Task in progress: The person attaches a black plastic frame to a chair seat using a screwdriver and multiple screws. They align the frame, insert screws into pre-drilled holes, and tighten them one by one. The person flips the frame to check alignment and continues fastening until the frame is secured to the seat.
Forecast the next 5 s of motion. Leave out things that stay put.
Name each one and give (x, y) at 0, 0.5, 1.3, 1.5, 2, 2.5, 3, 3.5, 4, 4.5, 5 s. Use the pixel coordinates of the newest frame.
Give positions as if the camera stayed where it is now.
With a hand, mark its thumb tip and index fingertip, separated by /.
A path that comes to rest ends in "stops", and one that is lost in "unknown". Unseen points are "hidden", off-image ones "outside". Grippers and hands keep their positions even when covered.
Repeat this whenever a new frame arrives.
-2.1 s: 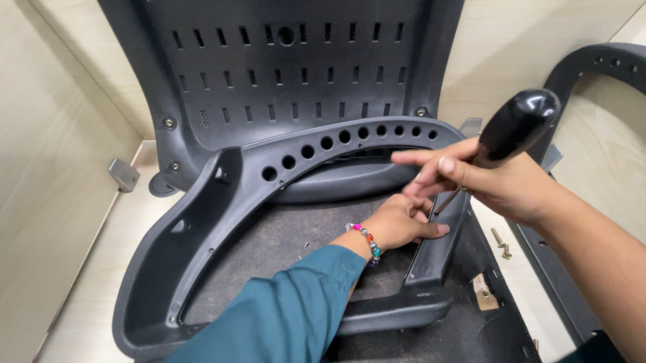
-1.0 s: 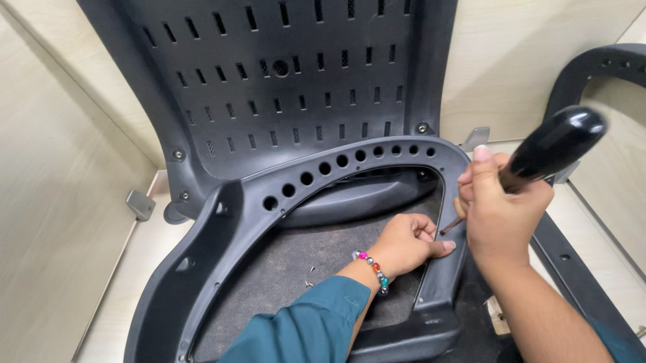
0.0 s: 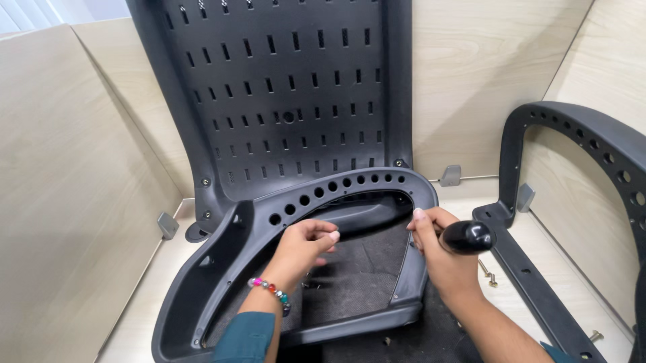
black-handled screwdriver: (459, 238) (394, 230) (383, 261) (382, 260) (392, 250) (448, 291) (452, 308) stops
small silver screw: hidden hidden hidden hidden hidden hidden (407, 227) (415, 222) (430, 202) (428, 206) (428, 210)
left hand: (336, 235)/(336, 231) (260, 253)/(263, 249) (309, 282)/(304, 273) (305, 274)/(305, 276) (299, 275)/(302, 273) (333, 244)/(333, 237) (405, 228)/(394, 214) (409, 219)/(408, 219) (401, 188)/(406, 197) (399, 187)/(406, 195) (402, 188)/(414, 200)
right hand: (417, 213)/(410, 232) (378, 247)/(394, 249) (370, 269)/(387, 268) (370, 268)/(388, 269) (384, 262)/(393, 257) (433, 288)/(460, 292) (429, 240)/(429, 233) (424, 223)/(422, 220) (437, 205)/(433, 201) (430, 209)/(429, 205) (430, 211)/(429, 209)

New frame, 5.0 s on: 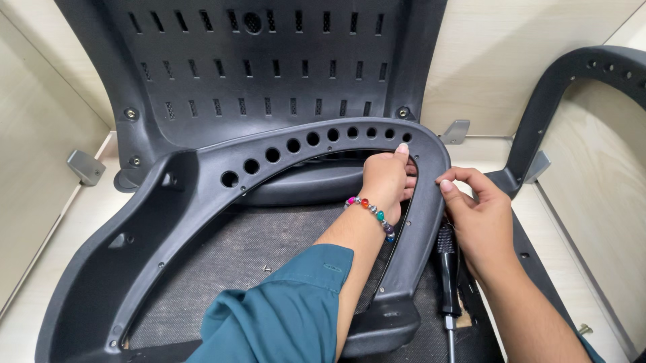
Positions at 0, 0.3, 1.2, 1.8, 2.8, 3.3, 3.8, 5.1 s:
small silver screw: (438, 180) (438, 181) (436, 179) (435, 178) (410, 150) (433, 136) (425, 139) (410, 151)
left hand: (405, 145)/(417, 162) (405, 145)/(414, 163) (428, 172)/(422, 180) (427, 166)/(421, 175) (424, 163)/(421, 172) (425, 167)/(421, 169) (424, 166)/(418, 169) (421, 166)/(418, 160)
right hand: (442, 183)/(439, 180) (442, 183)/(439, 179) (440, 182)/(438, 182) (440, 180)/(438, 179) (419, 152)/(416, 142) (437, 140)/(437, 136) (429, 144)/(427, 131) (417, 156)/(414, 146)

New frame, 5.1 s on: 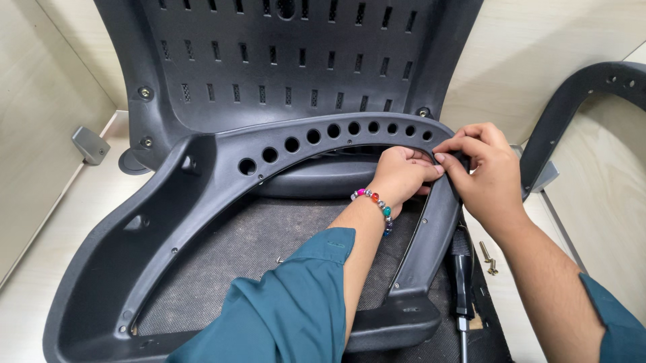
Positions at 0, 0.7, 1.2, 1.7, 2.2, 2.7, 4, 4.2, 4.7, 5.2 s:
black-handled screwdriver: (463, 305) (463, 305) (463, 305) (463, 305) (463, 305) (463, 305) (635, 135) (617, 119) (587, 107) (558, 100)
left hand: (442, 169)/(438, 164) (442, 169)/(439, 166) (442, 171)/(442, 167) (442, 170)/(440, 165) (438, 170)/(439, 166) (445, 158)/(446, 166) (438, 150)/(441, 168) stops
right hand: (442, 160)/(440, 148) (437, 158)/(460, 128) (440, 161)/(432, 155) (431, 156)/(427, 153) (432, 160)/(426, 150) (484, 232)/(494, 220) (638, 120)/outside (584, 104)/outside (547, 102)/(600, 86) (513, 118)/(525, 83)

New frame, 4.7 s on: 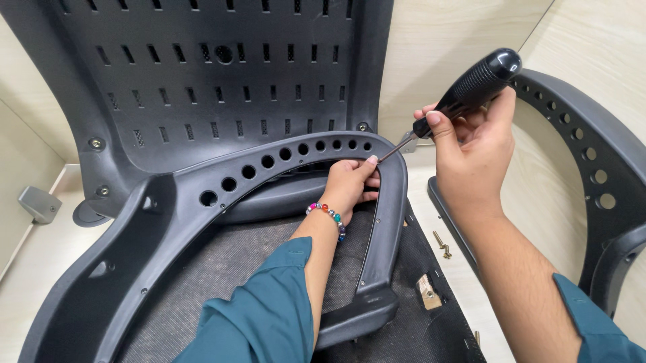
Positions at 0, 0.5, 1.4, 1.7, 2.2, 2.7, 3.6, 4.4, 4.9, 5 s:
black-handled screwdriver: (444, 109) (423, 106) (426, 113) (455, 99) (434, 241) (433, 260) stops
left hand: (374, 158)/(379, 173) (374, 158)/(378, 171) (372, 157)/(377, 171) (373, 156)/(377, 172) (372, 154)/(376, 170) (360, 143)/(373, 167) (359, 145)/(374, 158) (352, 148)/(360, 158) stops
right hand: (431, 108)/(462, 93) (412, 123)/(414, 96) (389, 137)/(405, 112) (419, 110)/(436, 99) (412, 203)/(425, 220) (402, 205)/(412, 198) (380, 159)/(372, 163) (379, 163)/(370, 162) (382, 168)/(369, 164) (382, 168)/(369, 163)

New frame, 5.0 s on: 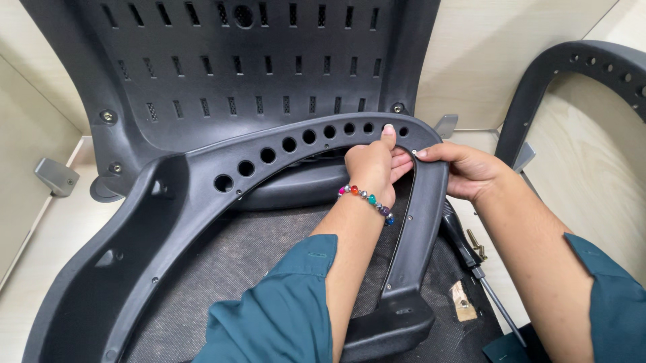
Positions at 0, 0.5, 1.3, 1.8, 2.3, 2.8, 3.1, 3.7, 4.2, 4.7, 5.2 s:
black plastic armrest frame with round holes: (256, 161) (257, 158) (259, 156) (259, 156) (258, 152) (253, 152) (249, 157) (229, 163) (223, 151) (140, 11) hidden
small silver screw: (415, 152) (413, 148) hidden hidden (425, 147) (438, 147) (433, 146) (422, 170) (456, 181) (576, 91) hidden
left hand: (390, 128)/(400, 141) (391, 124)/(400, 141) (391, 123)/(403, 141) (393, 123)/(405, 139) (400, 119)/(414, 141) (400, 105)/(422, 138) (391, 102)/(417, 135) (382, 123)/(406, 159) (417, 125)/(429, 166) outside/(523, 53) unknown
right hand: (422, 153)/(406, 145) (434, 137)/(441, 122) (419, 153)/(422, 148) (418, 160)/(420, 149) (448, 113)/(439, 139) (451, 124)/(433, 136) (444, 129)/(431, 139) (440, 183)/(426, 175) (472, 198)/(446, 176) (603, 138)/(598, 28) unknown

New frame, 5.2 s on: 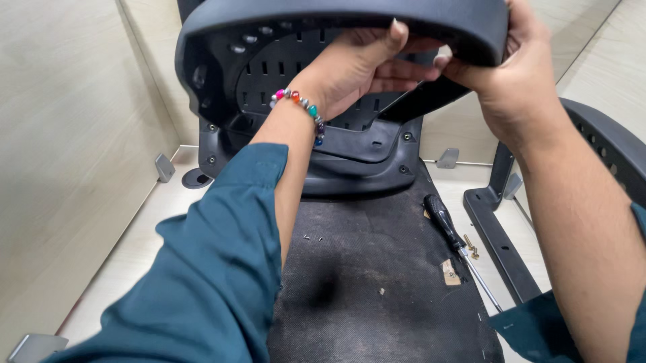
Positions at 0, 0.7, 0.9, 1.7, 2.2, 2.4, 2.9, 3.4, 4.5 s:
black plastic armrest frame with round holes: (303, 20) (336, 197) (331, 220) (314, 240) (311, 249) (309, 251) (313, 249) (313, 252) (319, 252)
black-handled screwdriver: (456, 244) (456, 244) (456, 244) (456, 244) (456, 244) (456, 244) (456, 244) (456, 244) (500, 221)
left hand: (400, 32)/(427, 43) (433, 179)/(439, 174) (435, 207)/(431, 199) (426, 175)/(427, 191) (453, 197)/(450, 211) (450, 200)/(447, 210) (445, 196)/(446, 213) (452, 206)/(448, 221) (452, 230)/(441, 228)
right hand: (441, 65)/(463, 14) (462, 169)/(471, 153) (468, 188)/(463, 163) (452, 186)/(446, 186) (445, 212)/(440, 214) (443, 213)/(440, 215) (439, 209)/(436, 210) (504, 237)/(515, 230) (500, 221)/(489, 223)

